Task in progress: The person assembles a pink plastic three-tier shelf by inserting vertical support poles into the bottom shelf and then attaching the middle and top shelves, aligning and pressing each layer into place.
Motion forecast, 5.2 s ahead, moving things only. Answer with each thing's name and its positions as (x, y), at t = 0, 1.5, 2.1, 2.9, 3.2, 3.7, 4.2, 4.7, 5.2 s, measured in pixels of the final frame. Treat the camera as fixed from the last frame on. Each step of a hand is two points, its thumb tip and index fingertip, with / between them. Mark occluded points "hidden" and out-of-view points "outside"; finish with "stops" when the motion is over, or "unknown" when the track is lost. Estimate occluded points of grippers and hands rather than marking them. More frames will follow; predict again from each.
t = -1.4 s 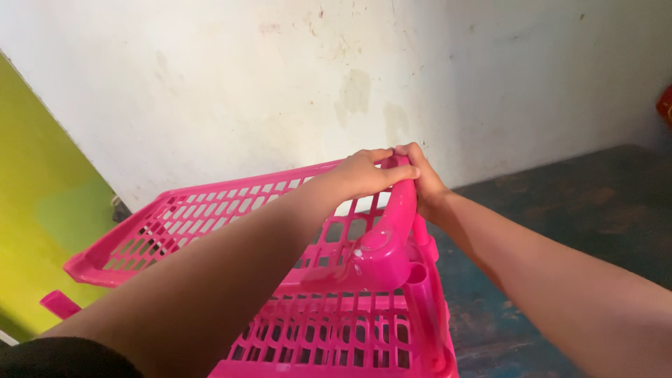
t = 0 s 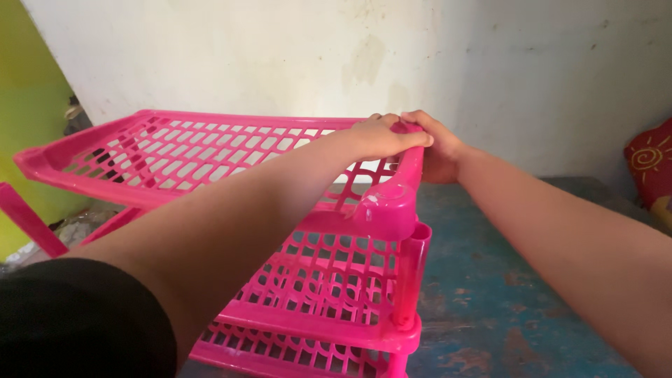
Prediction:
pink plastic tiered rack with poles: (304, 286) (300, 286) (297, 282) (303, 276) (315, 283) (313, 277) (307, 277) (306, 274) (268, 274)
left hand: (430, 141)/(394, 124) (428, 145)/(403, 123) (427, 144)/(401, 121) (432, 139)/(407, 127) (432, 142)/(408, 132) (427, 139)/(404, 135) (428, 130)/(412, 125) (432, 123)/(419, 125) (395, 142)/(379, 154)
right hand: (403, 116)/(386, 135) (409, 115)/(392, 129) (412, 117)/(391, 133) (414, 110)/(395, 125) (419, 115)/(401, 121) (418, 117)/(392, 124) (415, 112)/(397, 127) (428, 107)/(404, 122) (434, 161)/(411, 155)

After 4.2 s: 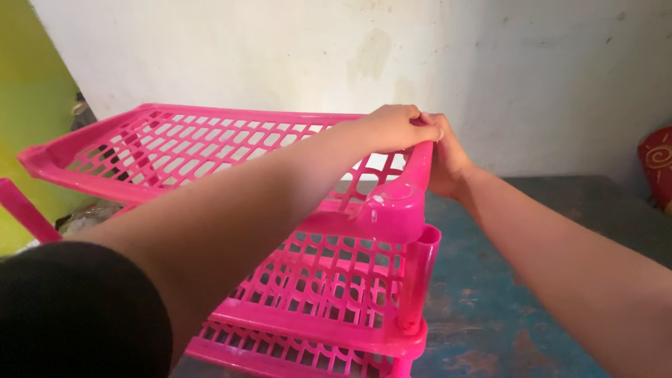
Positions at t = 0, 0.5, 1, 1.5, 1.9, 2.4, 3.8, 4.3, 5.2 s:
pink plastic lattice shelf tray: (244, 160) (241, 154) (233, 158) (223, 180) (225, 183) (221, 184) (218, 189) (190, 172) (214, 173)
pink plastic tiered rack with poles: (310, 286) (309, 283) (269, 285) (261, 304) (266, 305) (266, 309) (256, 333) (249, 328) (254, 325)
left hand: (438, 131)/(420, 126) (443, 125)/(428, 126) (407, 145)/(388, 157) (418, 230)/(391, 196) (431, 220)/(399, 186) (432, 210)/(399, 184) (377, 234)/(361, 185) (285, 191)/(328, 170) (298, 199)/(341, 176)
right hand: (424, 113)/(405, 128) (439, 108)/(412, 123) (445, 165)/(420, 158) (428, 242)/(409, 233) (411, 240)/(410, 233) (404, 241)/(408, 237) (473, 157)/(410, 209) (442, 152)/(405, 173) (475, 170)/(410, 192)

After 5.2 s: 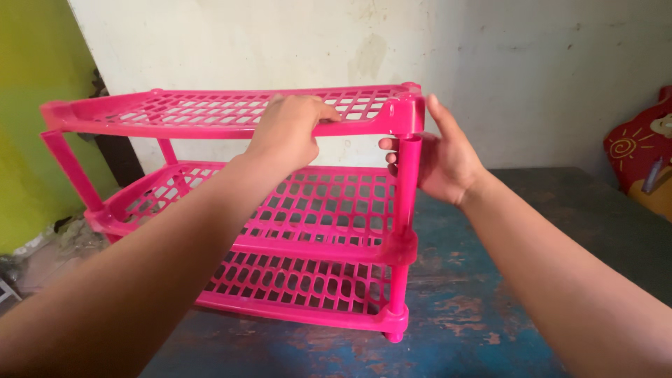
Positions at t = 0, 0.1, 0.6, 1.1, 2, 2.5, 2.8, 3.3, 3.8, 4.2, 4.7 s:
pink plastic lattice shelf tray: (244, 111) (246, 112) (254, 111) (250, 119) (249, 117) (247, 117) (249, 116) (257, 117) (245, 113) (253, 113) (247, 119)
pink plastic tiered rack with poles: (273, 226) (274, 227) (295, 224) (286, 227) (277, 223) (275, 222) (276, 219) (281, 217) (273, 217) stops
left hand: (305, 136)/(338, 118) (320, 138)/(345, 118) (396, 136)/(389, 120) (386, 152)/(388, 125) (430, 131)/(393, 121) (430, 130)/(389, 111) (429, 133)/(389, 114) (439, 101)/(425, 107) (427, 98)/(434, 104) (435, 97)/(429, 108) (432, 96)/(428, 112)
right hand: (432, 98)/(389, 127) (419, 131)/(393, 138) (388, 163)/(400, 170) (382, 168)/(385, 166) (420, 108)/(402, 139) (419, 103)/(393, 144) (427, 105)/(401, 146) (422, 105)/(400, 151) (422, 106)/(401, 144) (422, 103)/(402, 154) (424, 107)/(398, 148)

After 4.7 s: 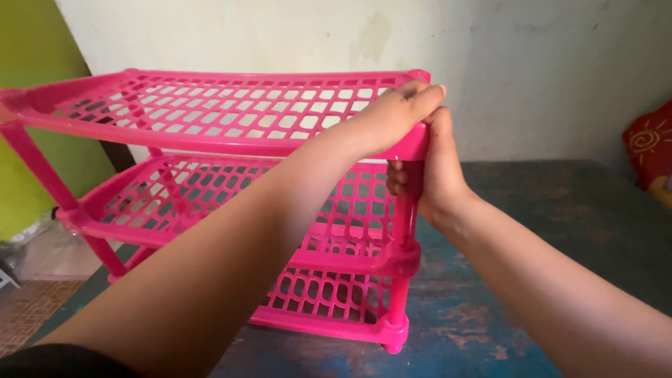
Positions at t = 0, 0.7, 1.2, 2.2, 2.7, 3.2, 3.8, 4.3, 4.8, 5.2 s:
left hand: (441, 89)/(436, 106) (438, 106)/(400, 133) (423, 97)/(405, 133) (430, 110)/(397, 140) (433, 97)/(424, 143) (441, 100)/(429, 152) (439, 103)/(420, 150) (436, 92)/(426, 140) (440, 98)/(432, 126) (445, 96)/(419, 149)
right hand: (433, 102)/(402, 148) (436, 107)/(400, 147) (428, 100)/(388, 132) (428, 103)/(393, 147) (430, 99)/(396, 135) (447, 98)/(403, 145) (430, 92)/(390, 137) (423, 96)/(393, 130) (443, 105)/(405, 142) (434, 101)/(395, 141)

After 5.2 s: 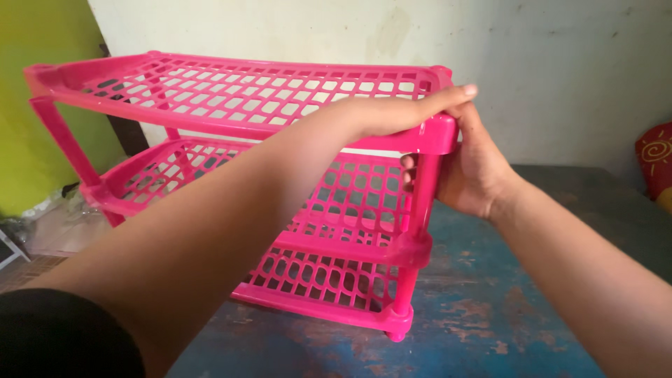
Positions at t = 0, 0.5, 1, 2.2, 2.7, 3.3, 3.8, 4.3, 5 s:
left hand: (468, 90)/(437, 143) (480, 86)/(451, 145) (454, 97)/(415, 159) (470, 85)/(448, 143) (455, 89)/(421, 149) (454, 102)/(422, 158) (467, 92)/(437, 138) (472, 82)/(444, 127) (470, 83)/(433, 148)
right hand: (456, 94)/(414, 134) (472, 90)/(428, 137) (457, 90)/(412, 140) (467, 84)/(424, 117) (448, 89)/(412, 138) (449, 94)/(408, 136) (468, 100)/(423, 143) (461, 82)/(416, 134) (448, 91)/(411, 125)

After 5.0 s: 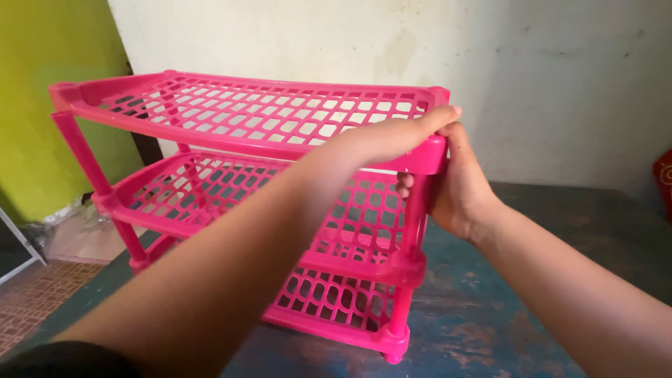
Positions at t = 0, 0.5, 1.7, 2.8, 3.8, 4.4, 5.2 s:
pink plastic lattice shelf tray: (260, 116) (262, 113) (258, 114) (199, 113) (148, 110) (111, 106) (136, 99)
pink plastic tiered rack with poles: (271, 226) (272, 225) (271, 225) (198, 229) (149, 241) (106, 219) (126, 207)
left hand: (462, 110)/(428, 170) (454, 116)/(434, 155) (462, 128)/(450, 106) (283, 158)/(292, 130) (176, 141)/(181, 142) (81, 136)/(89, 136) (82, 112)/(86, 102)
right hand: (441, 117)/(405, 148) (450, 127)/(408, 162) (447, 115)/(406, 158) (394, 155)/(398, 132) (300, 172)/(299, 142) (164, 168)/(163, 138) (164, 143)/(166, 118)

